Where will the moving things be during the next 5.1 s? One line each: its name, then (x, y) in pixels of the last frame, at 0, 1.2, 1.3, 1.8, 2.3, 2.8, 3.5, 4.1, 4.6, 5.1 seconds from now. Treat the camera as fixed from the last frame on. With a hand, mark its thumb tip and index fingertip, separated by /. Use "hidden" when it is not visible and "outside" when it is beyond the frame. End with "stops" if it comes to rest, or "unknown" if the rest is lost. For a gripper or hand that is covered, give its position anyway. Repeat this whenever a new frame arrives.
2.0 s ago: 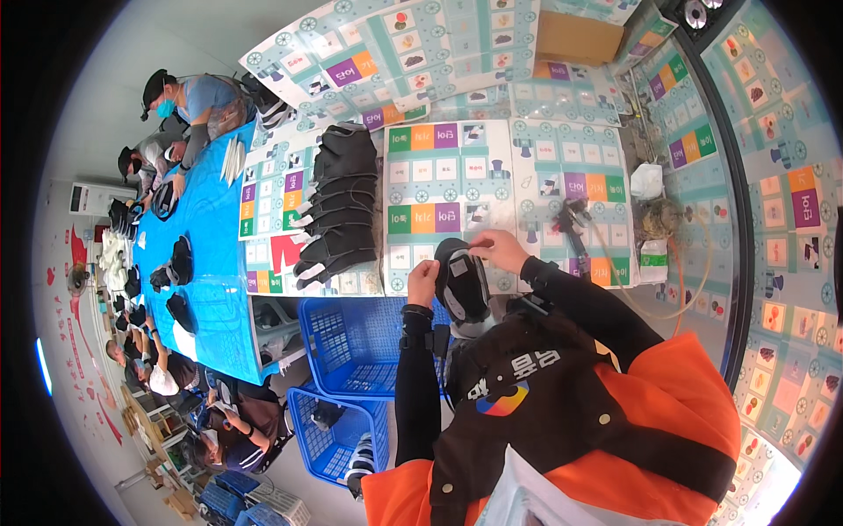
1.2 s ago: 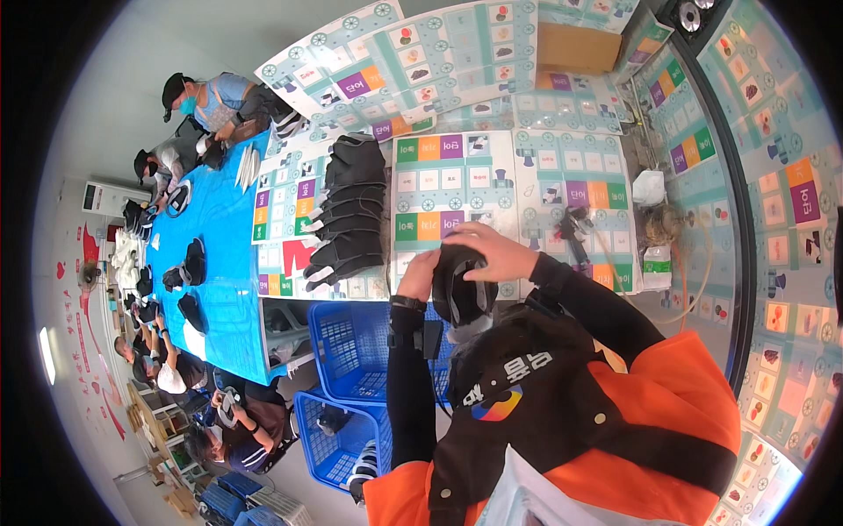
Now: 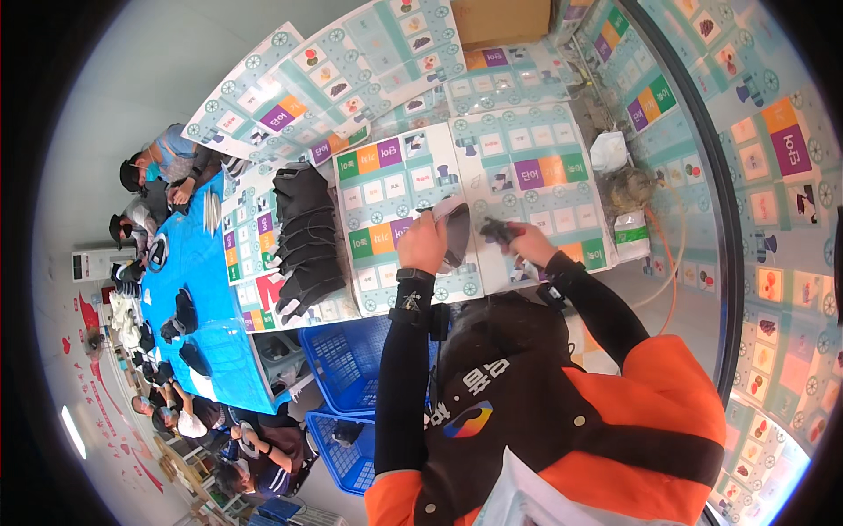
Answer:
black and grey shoe upper: (452, 229) (452, 231) (453, 232) (452, 234) (452, 235) (452, 234) (453, 233) (456, 232) (450, 233) (297, 307)
spray gun with red knob and hose: (499, 233) (483, 235) (483, 233) (481, 235) (480, 245) (484, 245) (485, 237) (493, 229) (484, 240) (535, 209)
left hand: (443, 219)/(430, 221) (440, 224)/(426, 229) (440, 225)/(427, 229) (439, 228)/(426, 234) (437, 230)/(425, 234) (439, 230)/(427, 235) (439, 227)/(427, 232) (442, 227)/(429, 232) (432, 231)/(423, 234) (303, 362)/(288, 357)
right hand: (509, 242)/(502, 232) (491, 237)/(492, 235) (490, 237)/(490, 236) (487, 237)/(488, 237) (491, 248)/(491, 247) (496, 249)/(496, 247) (492, 239)/(492, 237) (497, 234)/(497, 233) (493, 248)/(487, 241) (544, 213)/(544, 195)

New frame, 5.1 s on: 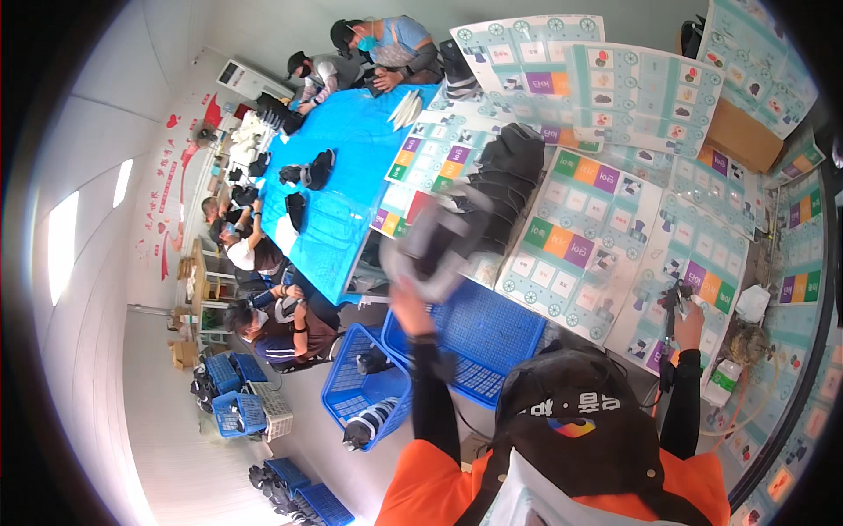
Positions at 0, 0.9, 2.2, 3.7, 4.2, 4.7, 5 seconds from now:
black and grey shoe upper: (437, 242) (331, 170) stops
black and grey shoe upper: (472, 226) (463, 270) (558, 310) (606, 271) stops
spray gun with red knob and hose: (673, 301) (672, 293) (672, 293) (644, 289) (629, 295) stops
left hand: (413, 290)/(402, 277) (451, 253)/(450, 246) (534, 280)/(543, 287) (599, 261)/(586, 259) stops
right hand: (678, 310)/(686, 296) (632, 300)/(633, 294) (568, 281)/(570, 284) (643, 305)/(641, 299) (625, 303)/(627, 306) stops

